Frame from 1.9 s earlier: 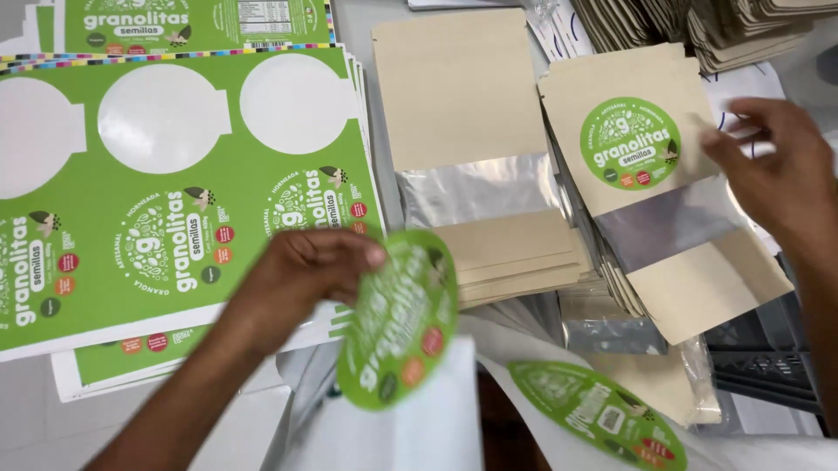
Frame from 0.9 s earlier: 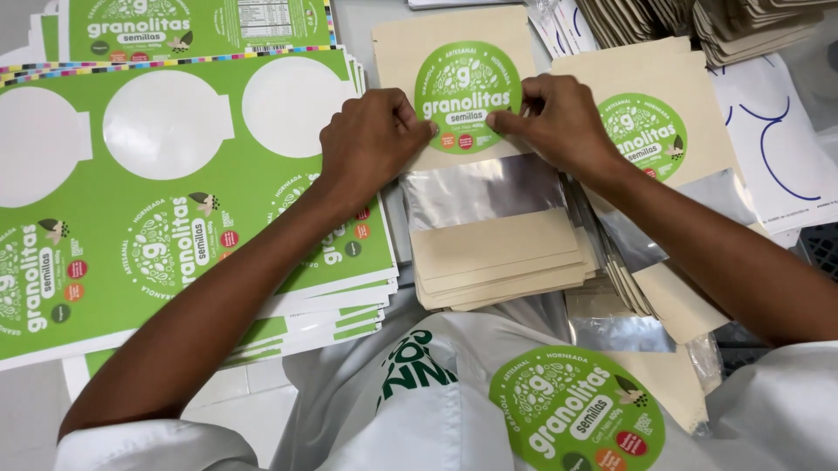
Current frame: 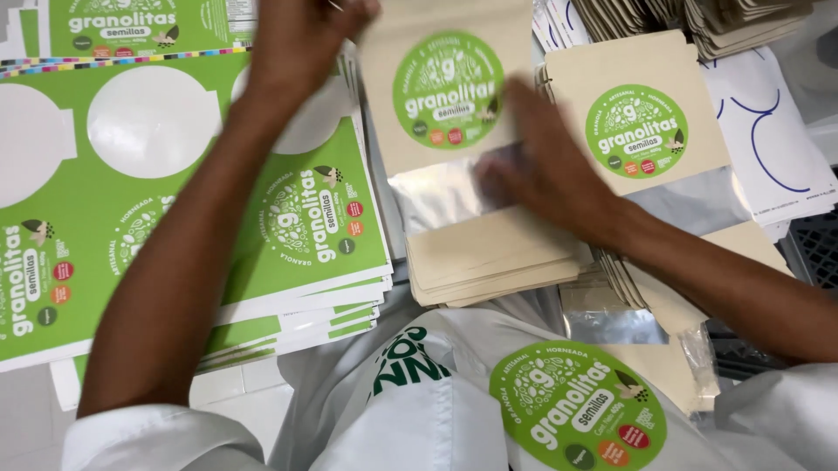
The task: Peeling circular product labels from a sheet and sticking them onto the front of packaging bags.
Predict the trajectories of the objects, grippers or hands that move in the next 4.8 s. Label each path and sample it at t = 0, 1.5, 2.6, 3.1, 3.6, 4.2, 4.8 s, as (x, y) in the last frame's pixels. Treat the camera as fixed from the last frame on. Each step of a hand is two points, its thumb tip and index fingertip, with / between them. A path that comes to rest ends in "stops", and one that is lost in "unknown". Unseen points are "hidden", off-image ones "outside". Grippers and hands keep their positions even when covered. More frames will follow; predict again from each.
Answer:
round green granolitas label: (448, 90) (639, 130) (639, 130) hidden hidden hidden hidden
round green granolitas label: (577, 407) (456, 92) (451, 49) (643, 135) stops
round green granolitas label: (312, 216) (312, 216) (312, 216) (312, 216) (419, 142) (445, 152) (414, 50)
round green granolitas label: (160, 242) (160, 242) (160, 242) (160, 242) (285, 194) (326, 199) (349, 151)
round green granolitas label: (20, 276) (20, 276) (20, 276) (20, 276) (137, 227) (189, 217) (235, 208)
green label sheet: (164, 194) (164, 194) (164, 194) (160, 192) (266, 132) (304, 144) (321, 92)
kraft window bag: (461, 131) (654, 176) (654, 176) hidden hidden hidden hidden
kraft window bag: hidden (464, 136) (466, 107) (656, 179) (659, 172) stops
left hand: (379, 17)/(355, 26) (423, 116)/(401, 130) (347, 3)/(332, 0) (300, 91)/(274, 33) unknown
right hand: (483, 167)/(497, 88) (499, 104)/(519, 115) (524, 102)/(555, 47) (720, 142)/(747, 107) (469, 180)/(450, 176) (486, 176)/(467, 181) (560, 132)/(552, 128)

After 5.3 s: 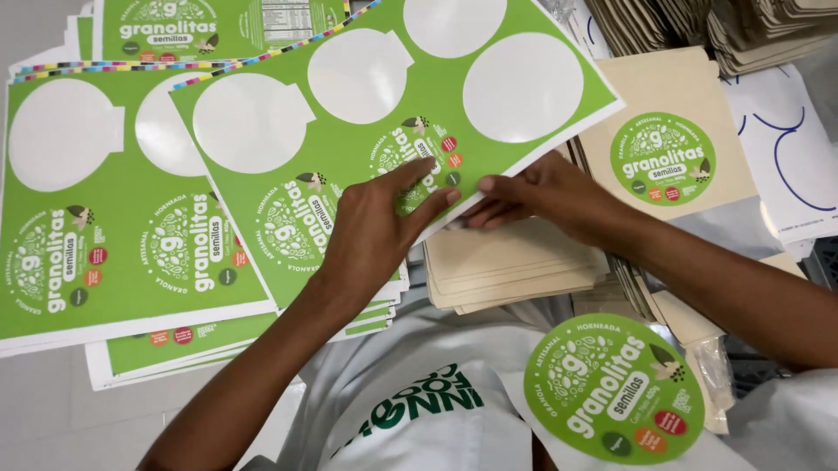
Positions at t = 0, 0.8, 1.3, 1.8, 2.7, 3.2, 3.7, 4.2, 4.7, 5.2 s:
round green granolitas label: (414, 167) (438, 155) (444, 410) (434, 408) (434, 408) (434, 408) (434, 408) (434, 408) (434, 408) (401, 254)
round green granolitas label: (304, 222) (311, 223) (366, 190) (391, 144) outside (484, 89) (478, 109) (478, 115) (519, 57) (650, 146)
green label sheet: (386, 131) (419, 118) (425, 108) (430, 74) hidden hidden hidden hidden hidden hidden
kraft window bag: (508, 242) (508, 242) (508, 242) (508, 242) (508, 242) (508, 242) (508, 242) (508, 242) (529, 122) (664, 185)
left hand: (456, 200)/(432, 168) (414, 158)/(416, 157) (371, 429)/(432, 352) (416, 176)/(411, 158) outside (449, 106)/(430, 133) (443, 121)/(416, 119) (428, 78)/(395, 44) (382, 78)/(332, 38) (395, 219)/(392, 199)
right hand: (489, 185)/(478, 181) (507, 183)/(485, 162) (548, 144)/(555, 169) (435, 172)/(434, 155) outside (517, 103)/(514, 99) (499, 121)/(534, 120) (426, 183)/(421, 109) (610, 72)/(632, 63) (653, 117)/(657, 108)

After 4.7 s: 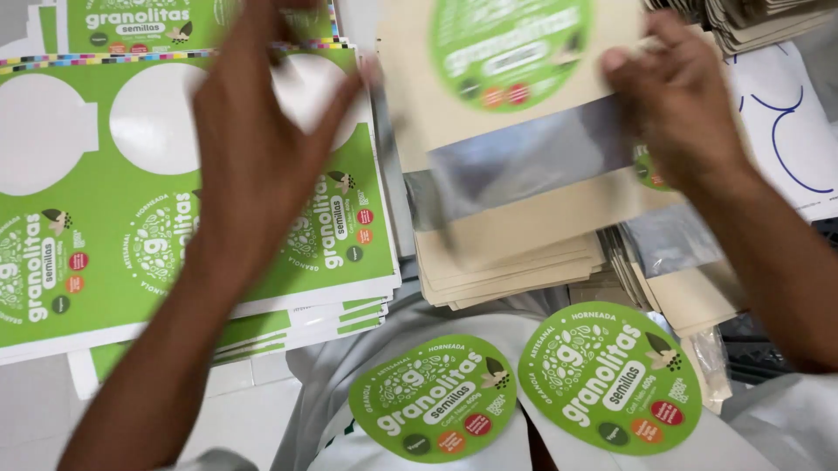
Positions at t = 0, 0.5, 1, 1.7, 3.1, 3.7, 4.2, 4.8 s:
round green granolitas label: (609, 378) (609, 378) (609, 378) (609, 378) (570, 217) (469, 90) (467, 114) (462, 101)
round green granolitas label: (432, 398) (395, 242) (465, 84) (470, 114) (647, 133) stops
round green granolitas label: (511, 39) (645, 127) (645, 127) (645, 127) hidden hidden hidden hidden
kraft window bag: (521, 105) (660, 168) (660, 168) (660, 168) hidden hidden hidden hidden
left hand: (371, 62)/(318, 21) (389, 208)/(386, 189) (433, 97)/(400, 118) (418, 89)/(392, 20) (504, 188)/(504, 179) (430, 104)/(411, 121) (431, 108)/(385, 68) (381, 15)/(374, 18)
right hand: (604, 55)/(626, 46) (648, 100)/(652, 92) (507, 94)/(518, 106) (499, 118)/(529, 90) (662, 85)/(628, 107) (517, 91)/(532, 103) (507, 114)/(546, 87) (508, 155)/(525, 88)

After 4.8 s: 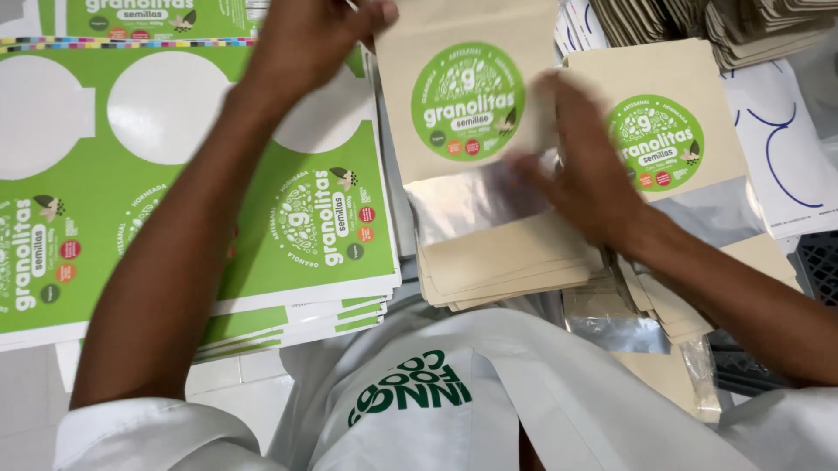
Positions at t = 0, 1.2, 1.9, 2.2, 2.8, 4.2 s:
round green granolitas label: (467, 102) (671, 133) stops
round green granolitas label: (321, 217) (420, 139) (458, 156) (384, 78) (593, 385) (593, 385)
round green granolitas label: (173, 235) (290, 190) (336, 192) (342, 184) (419, 164) (431, 393)
round green granolitas label: (24, 254) (149, 208) (197, 195) (215, 203) (306, 219) (342, 175)
green label sheet: (174, 181) (283, 132) (319, 139) (347, 126) (385, 126) (418, 93)
kraft window bag: (479, 137) (679, 176) stops
right hand: (511, 159)/(531, 91) (476, 178)/(457, 179) (489, 187)/(475, 189) (537, 164)/(522, 161) (525, 154)/(511, 156) (422, 183)/(414, 187)

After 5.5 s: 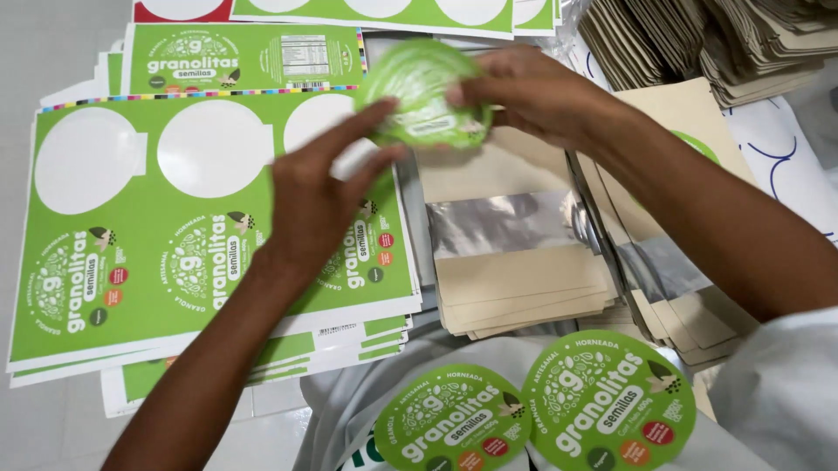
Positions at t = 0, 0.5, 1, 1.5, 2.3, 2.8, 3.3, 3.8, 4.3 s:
round green granolitas label: (452, 419) (452, 419) (452, 419) (452, 419) (470, 426) (477, 216) (502, 146) (485, 159) (490, 152)
round green granolitas label: (424, 96) (506, 127) (491, 143) (492, 146) (660, 164) (667, 170) stops
kraft window bag: (501, 187) (501, 187) (501, 187) (501, 187) (679, 202) stops
left hand: (400, 157)/(384, 101) (473, 153)/(449, 168) (460, 163)/(433, 169) (441, 119)/(415, 77) (484, 381)/(479, 373) (500, 166)/(497, 133) (469, 158)/(441, 169) (440, 132)/(406, 91) (424, 89)/(411, 87)
right hand: (456, 71)/(448, 90) (530, 144)/(531, 134) (520, 156)/(538, 115) (454, 212)/(445, 151) (741, 172)/(763, 140) (518, 200)/(516, 200) (524, 152)/(553, 165) (502, 167)/(528, 127) (514, 228)/(523, 162)

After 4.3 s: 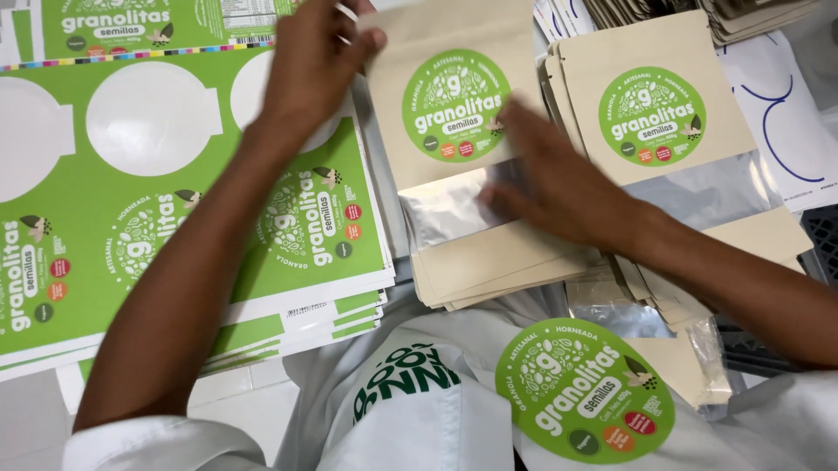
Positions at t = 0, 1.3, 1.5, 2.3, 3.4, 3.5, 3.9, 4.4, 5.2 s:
round green granolitas label: (585, 390) (605, 284) (497, 213) (458, 125) (466, 40) (495, 30) (647, 140) stops
round green granolitas label: (456, 106) (673, 121) (673, 121) (673, 121) (673, 121) hidden hidden hidden hidden
round green granolitas label: (309, 217) (309, 217) (309, 217) (309, 217) (309, 217) (309, 217) (309, 217) (410, 138) (415, 68)
green label sheet: (157, 191) (157, 191) (157, 191) (157, 191) (157, 191) (157, 191) (163, 191) (251, 140) (313, 124)
kraft window bag: (471, 141) (680, 165) (680, 165) (680, 165) (680, 165) (680, 165) hidden hidden hidden
kraft window bag: hidden (468, 152) (468, 152) (468, 152) (472, 99) (508, 91) (676, 180) (668, 177) (668, 177)
left hand: (379, 34)/(364, 32) (538, 244)/(541, 237) (480, 161)/(493, 139) (429, 138)/(399, 147) (339, 24)/(321, 8) (336, 35)/(311, 2) (310, 91)/(279, 35) unknown
right hand: (484, 190)/(494, 116) (705, 93)/(695, 90) (571, 145)/(558, 155) (490, 132)/(524, 123) (551, 79)/(569, 48) (588, 52)/(605, 28) (735, 120)/(776, 80) (463, 187)/(455, 190) (544, 137)/(535, 142)

